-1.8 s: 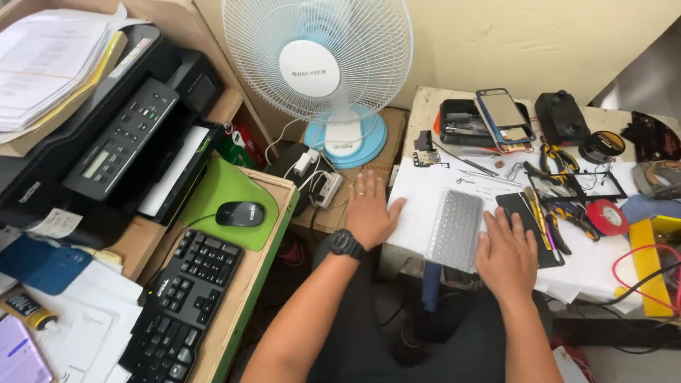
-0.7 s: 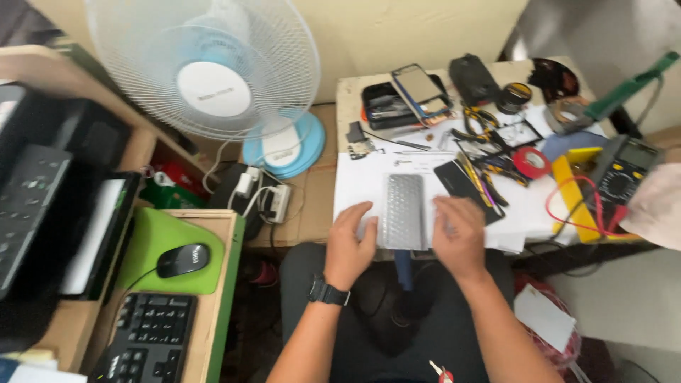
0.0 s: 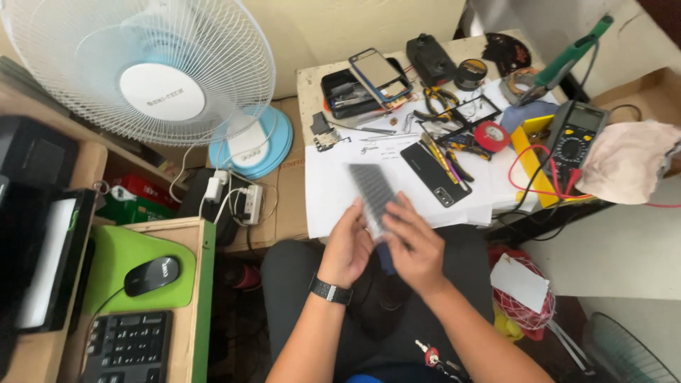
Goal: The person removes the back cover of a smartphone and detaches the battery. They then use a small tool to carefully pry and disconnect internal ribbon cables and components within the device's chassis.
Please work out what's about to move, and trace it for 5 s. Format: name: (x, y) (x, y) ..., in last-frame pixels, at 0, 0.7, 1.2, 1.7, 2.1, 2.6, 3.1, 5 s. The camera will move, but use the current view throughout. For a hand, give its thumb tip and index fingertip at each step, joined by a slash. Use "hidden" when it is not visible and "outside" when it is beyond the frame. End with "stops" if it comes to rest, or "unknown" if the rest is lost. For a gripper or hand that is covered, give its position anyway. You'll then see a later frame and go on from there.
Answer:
clear bubble wrap sleeve: (373, 198) (359, 205) (366, 203) (338, 202) (292, 189) (315, 229) (296, 262) outside
smartphone chassis: (373, 199) (361, 207) (372, 210) (376, 240) (387, 238) (397, 194) (390, 182) hidden
phone display panel with silver back: hidden hidden hidden (378, 243) (387, 239) (395, 194) (385, 184) hidden
left hand: (362, 197)/(376, 192) (352, 181)/(358, 172) (374, 200)/(366, 165) (325, 184)/(336, 158) (265, 180)/(282, 158) (300, 223)/(299, 214) (275, 262)/(269, 246) outside
right hand: (383, 229)/(382, 218) (390, 245)/(396, 223) (401, 231)/(401, 211) (393, 248)/(371, 244) (417, 225)/(378, 242) (420, 194)/(392, 194) (392, 188)/(385, 178) unknown

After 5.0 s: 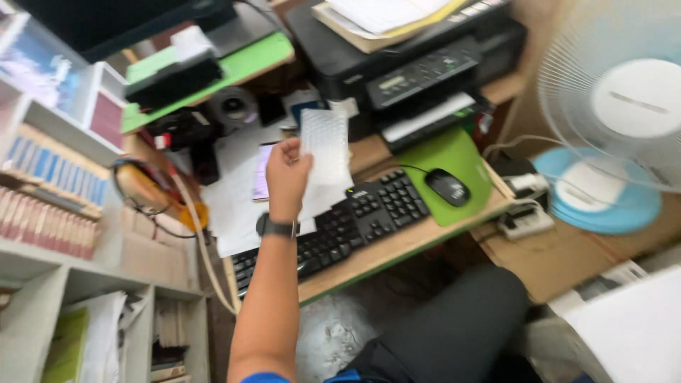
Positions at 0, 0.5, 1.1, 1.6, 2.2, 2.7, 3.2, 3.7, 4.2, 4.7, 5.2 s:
clear bubble wrap sleeve: (325, 147) (300, 134) hidden hidden hidden hidden hidden hidden hidden hidden hidden
left hand: (310, 160)/(297, 142) (278, 139)/(278, 134) (444, 237)/(448, 229) outside (663, 379)/outside outside outside outside outside outside outside

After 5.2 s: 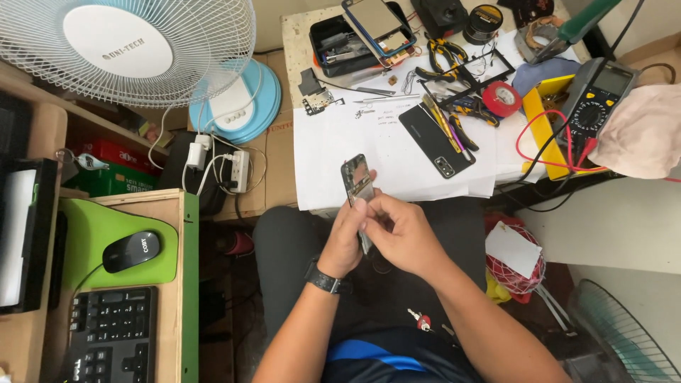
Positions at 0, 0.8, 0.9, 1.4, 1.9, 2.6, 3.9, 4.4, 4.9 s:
smartphone chassis: (360, 200) (364, 209) (363, 209) (343, 199) (337, 198) (331, 200) (322, 211) (364, 249) (372, 326)
silver phone battery: (363, 207) (355, 209) (354, 209) (349, 211) (344, 208) (339, 210) (331, 217) (366, 251) (376, 334)
left hand: (360, 198)/(370, 173) (366, 213)/(384, 190) (366, 211)/(384, 189) (314, 199)/(360, 163) (312, 209)/(346, 166) (302, 216)/(340, 166) (277, 223)/(338, 166) (373, 271)/(371, 220) (389, 363)/(384, 286)
right hand: (363, 221)/(366, 224) (361, 228)/(369, 238) (361, 228)/(367, 236) (356, 225)/(356, 213) (345, 235)/(348, 216) (357, 226)/(350, 211) (329, 257)/(332, 233) (375, 264)/(380, 273) (385, 349)/(399, 354)

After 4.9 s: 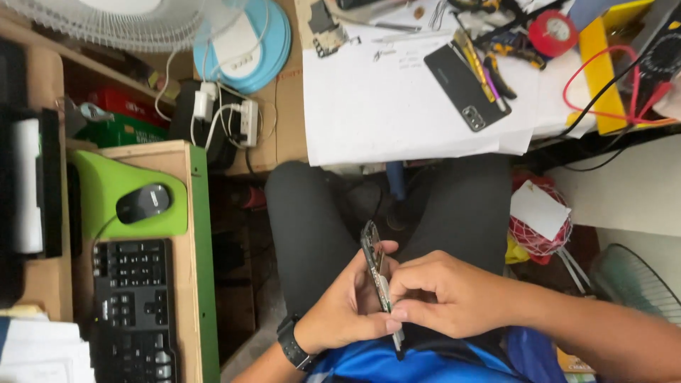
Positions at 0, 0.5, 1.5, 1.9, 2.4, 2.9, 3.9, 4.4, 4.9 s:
smartphone chassis: (381, 285) (362, 304) (366, 279) (336, 259) (315, 236) (342, 236) (350, 216) (325, 218) (332, 204)
silver phone battery: (384, 293) (394, 312) (396, 267) (417, 260) (471, 192) (475, 134) outside stops
left hand: (396, 322)/(395, 245) (369, 334)/(389, 269) (397, 320)/(384, 254) (371, 286)/(352, 233) (354, 255)/(326, 209) (369, 263)/(352, 206) (350, 215)/(364, 194) (293, 201)/(348, 177) (295, 183)/(351, 163)
right hand: (393, 309)/(407, 314) (398, 309)/(407, 320) (388, 268)/(393, 275) (407, 259)/(393, 248) (455, 197)/(453, 204) (500, 121)/(461, 109) outside outside (355, 223)/(345, 214)

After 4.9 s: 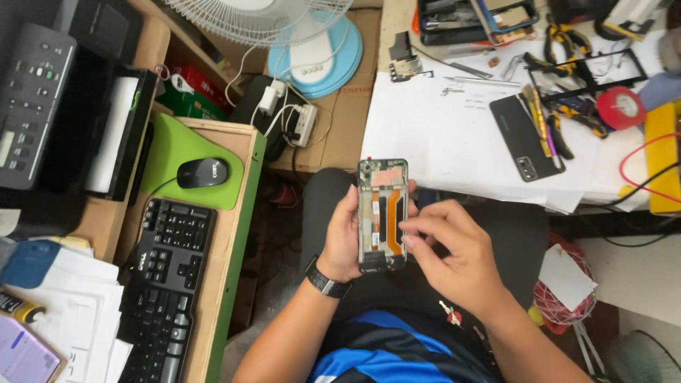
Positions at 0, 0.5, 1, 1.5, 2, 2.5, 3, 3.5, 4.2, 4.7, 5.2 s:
smartphone chassis: (383, 215) (408, 233) (413, 240) (407, 228) (407, 197) (400, 186) (397, 188) (406, 187) (409, 185) (415, 183) (433, 172)
left hand: (355, 187)/(410, 182) (388, 216)/(424, 215) (395, 225)/(428, 228) (382, 193)/(425, 195) (374, 175)/(424, 163) (365, 179)/(416, 150) (352, 178)/(402, 154) (344, 176)/(386, 148) (335, 170)/(371, 141) (325, 171)/(365, 145) (327, 169)/(370, 150)
right hand: (407, 236)/(401, 225) (417, 221)/(412, 214) (421, 229)/(422, 222) (422, 240)/(426, 222) (420, 233)/(433, 206) (409, 245)/(425, 206) (410, 244)/(424, 208) (412, 244)/(433, 204) (415, 243)/(453, 193) (421, 243)/(460, 192) (434, 237)/(484, 184)

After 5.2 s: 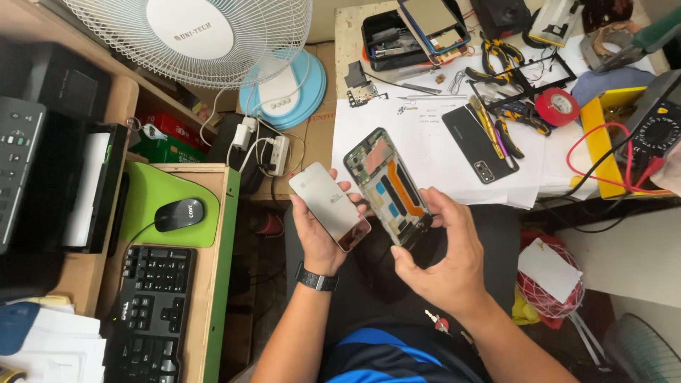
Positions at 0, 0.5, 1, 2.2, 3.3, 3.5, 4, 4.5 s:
smartphone chassis: (387, 186) (434, 166) (424, 170) (383, 184) (390, 199) (395, 204) (417, 219) (421, 222)
phone display panel with silver back: (330, 206) (362, 197) (360, 153) (355, 156) stops
metal tweezers: hidden hidden hidden hidden (480, 143) (493, 193) (456, 231) (449, 262)
left hand: (293, 195)/(334, 172) (358, 175)/(371, 171) (360, 157)/(339, 130) (358, 176)/(399, 164) (359, 179)/(421, 175) (365, 181)/(426, 181) (392, 184)/(441, 191) (399, 190)/(443, 193)
right hand: (398, 247)/(432, 192) (431, 224)/(477, 171) (421, 222)/(462, 172) (395, 234)/(406, 190) (485, 151)/(490, 139) (504, 213)/(496, 184) (446, 241)/(456, 223) (429, 256)/(430, 250)

